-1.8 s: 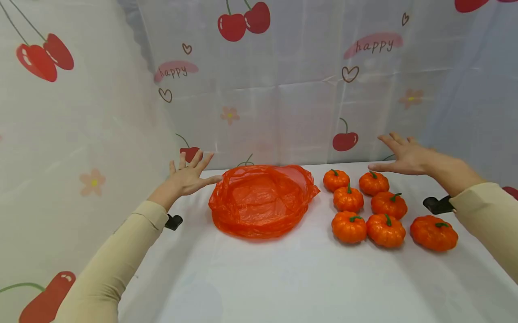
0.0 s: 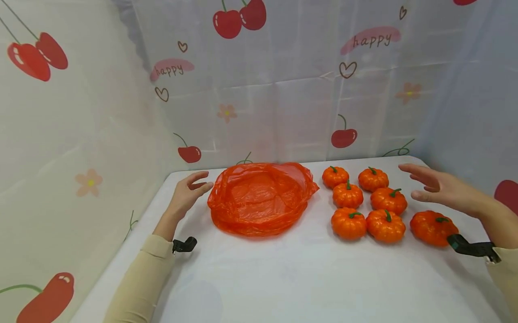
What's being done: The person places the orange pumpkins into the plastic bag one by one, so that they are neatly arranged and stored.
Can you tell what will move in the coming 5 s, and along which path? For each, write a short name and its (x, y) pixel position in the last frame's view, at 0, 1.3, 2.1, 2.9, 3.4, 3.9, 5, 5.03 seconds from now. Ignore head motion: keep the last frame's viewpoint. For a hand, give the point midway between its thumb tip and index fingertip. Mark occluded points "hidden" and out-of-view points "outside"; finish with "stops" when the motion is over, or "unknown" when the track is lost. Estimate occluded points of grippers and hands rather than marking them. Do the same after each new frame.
small orange pumpkin: (433, 229) (433, 229) (434, 228) (413, 197) (379, 186) (352, 182) (306, 169) (304, 169)
left hand: (213, 178) (217, 187) stops
right hand: (406, 180) (423, 220) (426, 219) (405, 188) (372, 179) (345, 178) (302, 167) (301, 167)

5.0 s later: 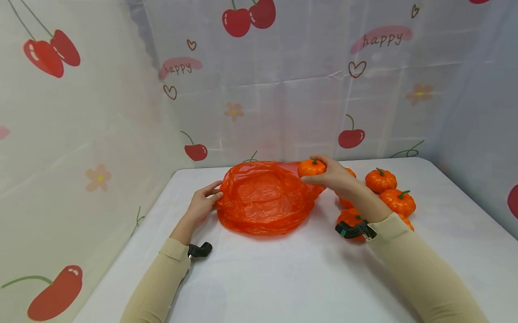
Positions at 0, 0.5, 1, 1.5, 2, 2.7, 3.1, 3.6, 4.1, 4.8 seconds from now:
small orange pumpkin: (312, 169) (293, 167) (273, 168) (263, 171) (253, 172) (247, 177) (247, 180) stops
right hand: (308, 167) (289, 168) (270, 169) (262, 172) (253, 174) (252, 177) (252, 180) (253, 177) (250, 175) (271, 182)

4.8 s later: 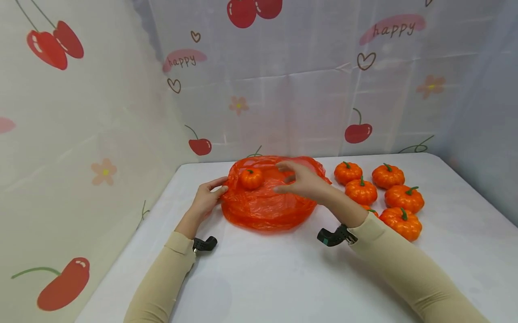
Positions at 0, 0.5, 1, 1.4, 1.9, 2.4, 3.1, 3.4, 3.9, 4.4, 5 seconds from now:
small orange pumpkin: (401, 223) (401, 223) (401, 223) (401, 223) (401, 223) (401, 223) (401, 223) (401, 223) (402, 231) (405, 221) (380, 196)
right hand: (277, 178) (295, 187) (317, 198) (336, 202) (359, 203) (381, 204) (392, 214) (394, 225) (399, 229) (400, 218) (378, 190)

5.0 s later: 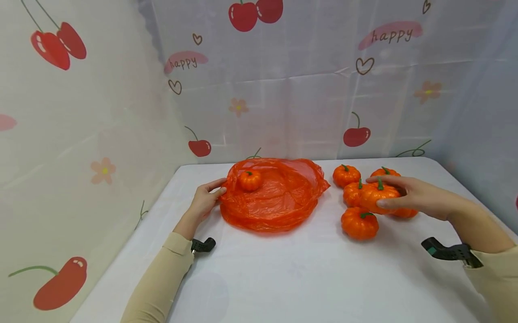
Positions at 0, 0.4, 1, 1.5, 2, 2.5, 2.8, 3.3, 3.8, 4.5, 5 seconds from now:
small orange pumpkin: (378, 197) (357, 190) (329, 185) (304, 175) (283, 171) (275, 168) (273, 168) (271, 172) (271, 175) stops
right hand: (375, 192) (355, 183) (325, 182) (301, 174) (282, 170) (275, 167) (274, 168) (274, 172) (274, 174) (279, 173) (281, 172)

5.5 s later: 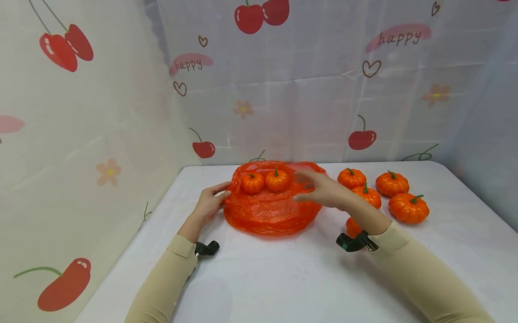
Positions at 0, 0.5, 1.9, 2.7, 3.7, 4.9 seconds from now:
small orange pumpkin: (356, 227) (356, 227) (356, 227) (366, 228) (362, 222) (343, 199)
right hand: (295, 187) (315, 194) (354, 217) (364, 226) (359, 219) (340, 194)

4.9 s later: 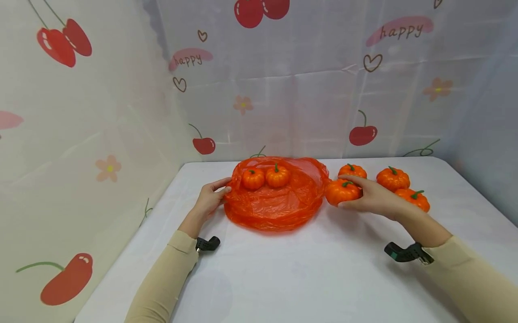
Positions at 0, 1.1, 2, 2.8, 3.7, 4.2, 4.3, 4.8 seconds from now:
small orange pumpkin: (342, 193) (314, 176) (302, 167) (297, 168) (295, 175) stops
right hand: (340, 190) (312, 174) (301, 168) (298, 169) (300, 172) (302, 172) (302, 171) (310, 174)

